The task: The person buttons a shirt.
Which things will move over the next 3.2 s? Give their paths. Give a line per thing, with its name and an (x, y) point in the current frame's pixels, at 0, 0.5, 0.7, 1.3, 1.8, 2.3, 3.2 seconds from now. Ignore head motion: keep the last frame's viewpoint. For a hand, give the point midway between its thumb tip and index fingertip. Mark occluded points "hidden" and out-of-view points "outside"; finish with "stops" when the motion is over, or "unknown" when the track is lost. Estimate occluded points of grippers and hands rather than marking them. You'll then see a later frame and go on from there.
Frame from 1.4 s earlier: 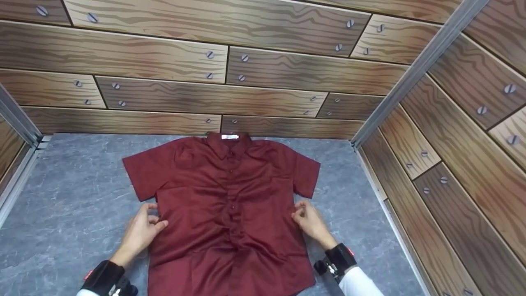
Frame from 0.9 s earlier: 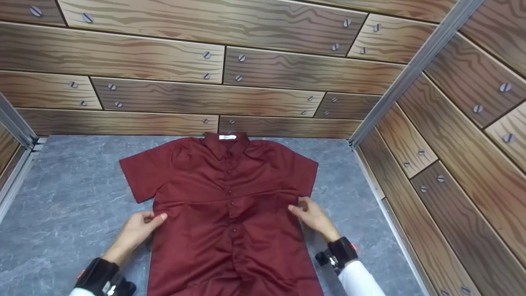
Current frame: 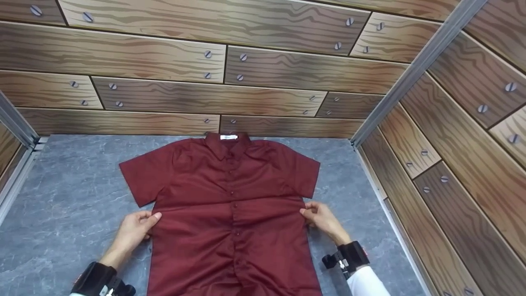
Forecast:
left hand: (172, 220) (169, 219) (168, 210) (193, 204) (201, 218) unknown
right hand: (308, 213) (310, 213) (311, 210) (288, 197) (282, 208) unknown

